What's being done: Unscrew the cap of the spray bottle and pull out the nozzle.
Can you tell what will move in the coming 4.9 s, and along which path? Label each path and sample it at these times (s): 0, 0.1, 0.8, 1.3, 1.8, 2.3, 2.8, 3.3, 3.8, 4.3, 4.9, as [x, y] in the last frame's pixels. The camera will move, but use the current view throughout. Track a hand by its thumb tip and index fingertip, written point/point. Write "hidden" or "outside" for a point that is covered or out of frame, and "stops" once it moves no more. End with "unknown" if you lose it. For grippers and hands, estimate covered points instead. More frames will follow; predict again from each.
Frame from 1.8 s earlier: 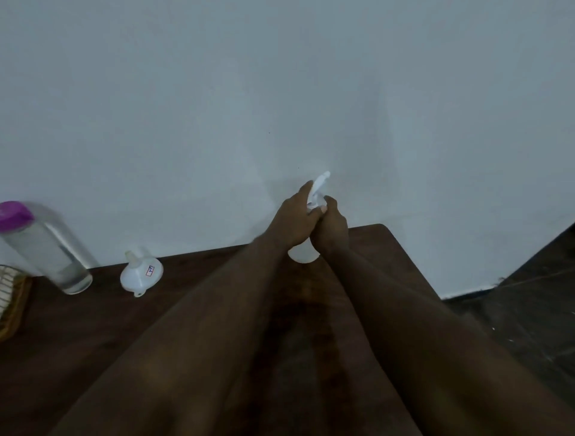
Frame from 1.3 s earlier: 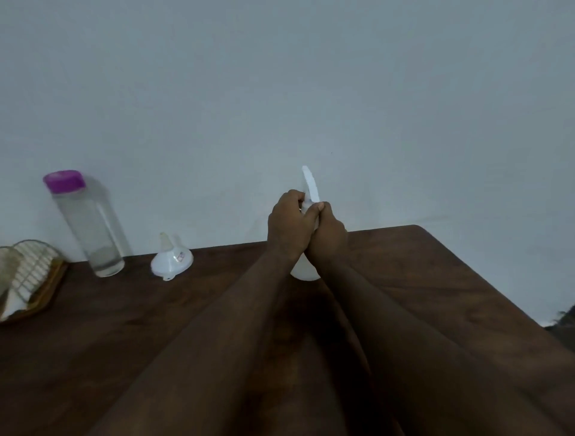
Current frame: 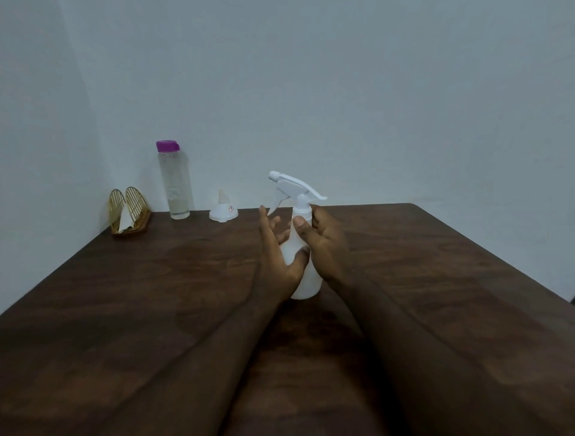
left hand: [308, 243]/[262, 206] [316, 239]/[262, 202] [315, 231]/[273, 196] [314, 231]/[275, 197] [312, 232]/[269, 200] [309, 232]/[267, 201] [309, 231]/[266, 201] [313, 235]/[269, 203] stops
right hand: [296, 217]/[291, 214] [297, 218]/[294, 214] [300, 210]/[296, 213] [297, 212]/[309, 205] [291, 212]/[306, 206] [292, 213]/[302, 208] [297, 214]/[297, 210] [293, 213]/[306, 207] [302, 210]/[297, 212] [325, 207]/[313, 216] [287, 213]/[302, 201]

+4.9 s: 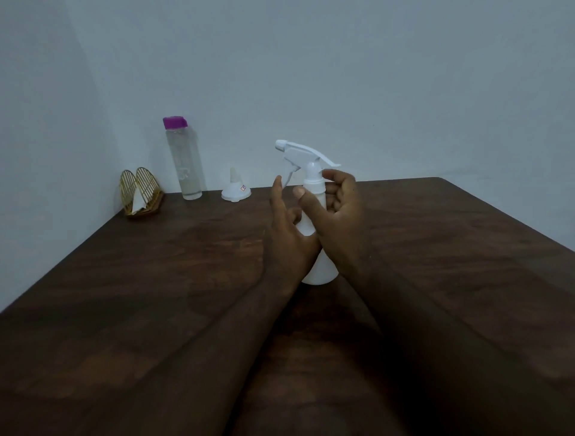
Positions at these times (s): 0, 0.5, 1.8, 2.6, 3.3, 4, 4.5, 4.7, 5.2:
white spray bottle body: [316, 241] [318, 241] [319, 240] [294, 233] stops
white trigger nozzle with tube: [306, 158] [312, 158] [372, 116] [417, 178] [423, 181] [431, 182] [428, 189] [432, 189] [425, 196]
left hand: [329, 214]/[277, 175] [330, 212]/[278, 172] [332, 216]/[312, 194] [299, 204]/[287, 197] [302, 205]/[289, 196] stops
right hand: [300, 188]/[317, 175] [304, 186]/[327, 167] [368, 138]/[371, 142] [407, 178]/[391, 182] [414, 178]/[402, 179] [421, 180]/[410, 184] [412, 189]/[402, 191] [415, 193]/[409, 190] [412, 194]/[405, 190]

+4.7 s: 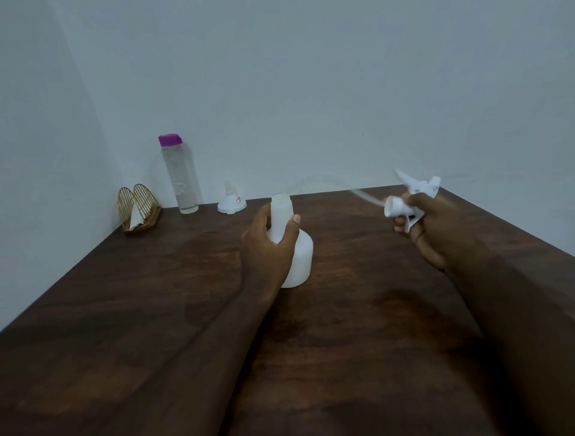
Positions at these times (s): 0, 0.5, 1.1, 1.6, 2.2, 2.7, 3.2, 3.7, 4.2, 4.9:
white trigger nozzle with tube: [416, 195] [410, 202] [414, 197] [413, 194] [436, 186] [424, 189] [415, 195] [411, 196] [411, 195] [424, 191]
left hand: [294, 215]/[282, 207] [295, 215]/[281, 206] [293, 217]/[273, 197] [294, 216]/[274, 199] [294, 216]/[275, 202] stops
right hand: [401, 199]/[395, 197] [398, 200]/[391, 197] [401, 197]/[394, 198] [401, 194]/[390, 194] [428, 181]/[419, 181] [411, 189]/[398, 194] [405, 193]/[392, 198] [401, 195]/[386, 200] [403, 195]/[388, 198] [421, 185]/[407, 188]

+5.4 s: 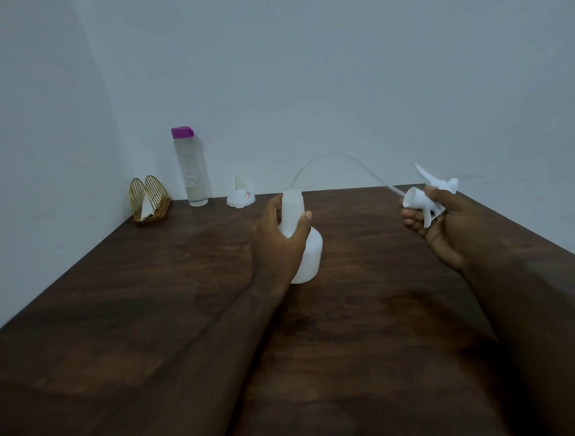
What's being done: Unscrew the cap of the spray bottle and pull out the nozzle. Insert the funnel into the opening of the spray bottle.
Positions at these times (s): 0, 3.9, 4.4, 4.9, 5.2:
white trigger nozzle with tube: [434, 191] [395, 248] stops
white plastic funnel: [241, 196] hidden [191, 200] [233, 168] [258, 166]
left hand: [306, 211]/[290, 198] [186, 203]/[193, 201] [168, 191]/[204, 198] [219, 138]/[231, 164] [263, 138]/[251, 177]

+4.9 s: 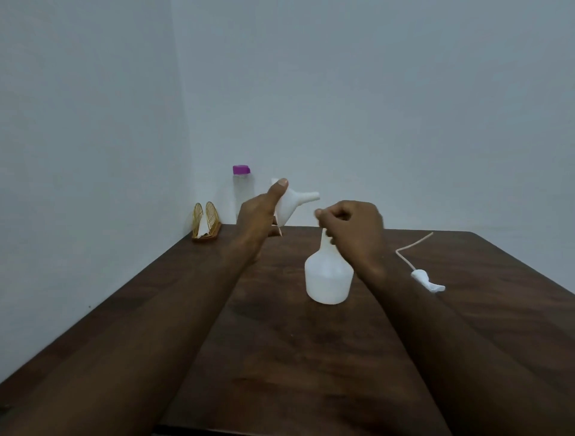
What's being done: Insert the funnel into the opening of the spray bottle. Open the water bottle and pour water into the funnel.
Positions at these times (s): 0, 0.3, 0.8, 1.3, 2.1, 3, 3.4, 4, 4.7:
white spray bottle body: [329, 267] [329, 267] [330, 266] [336, 267] [337, 266] [340, 261] stops
white plastic funnel: [288, 202] [307, 203] [331, 201] [338, 207] [342, 205] [337, 206] stops
clear water bottle: [243, 193] [243, 193] [243, 193] [243, 193] [243, 193] [243, 193] [243, 193] [242, 199] [248, 215]
left hand: [282, 180]/[286, 199] [315, 182]/[300, 210] [351, 207]/[325, 192] [339, 170]/[324, 184] [320, 188]/[322, 200] [258, 258]/[252, 269] [232, 242]/[229, 233] [236, 222]/[227, 207] [232, 226]/[239, 226]
right hand: [317, 209]/[316, 222] [334, 238]/[345, 223] [326, 238]/[336, 223] [332, 241]/[342, 226] [333, 243]/[345, 229] [266, 276]/[271, 266] [234, 240]/[250, 233] [230, 201]/[251, 195] [236, 218]/[256, 211]

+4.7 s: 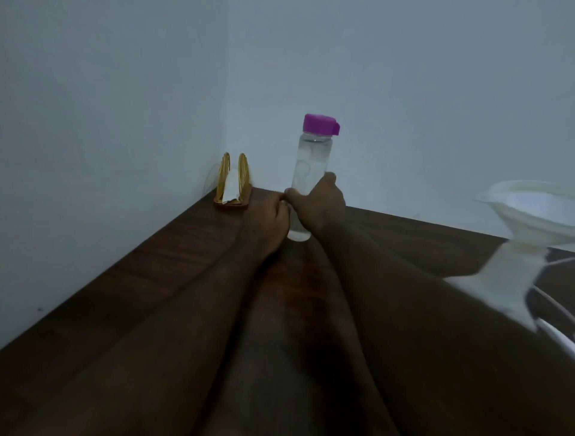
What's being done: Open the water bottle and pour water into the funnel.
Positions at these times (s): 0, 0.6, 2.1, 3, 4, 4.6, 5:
clear water bottle: [307, 187] [392, 298] [439, 340] [463, 362] [459, 357] [459, 356] [465, 354]
purple bottle cap: [320, 125] [470, 187] outside outside outside outside outside
left hand: [281, 199]/[288, 200] [328, 269]/[339, 277] outside/[574, 210] [558, 83]/[490, 147] [504, 98]/[457, 140] [545, 164]/[491, 146] outside/[519, 129]
right hand: [289, 188]/[317, 181] [348, 305]/[363, 276] [403, 283]/[413, 268] [412, 301]/[431, 275] [409, 300]/[429, 270] [411, 301]/[422, 273] [414, 301]/[434, 270]

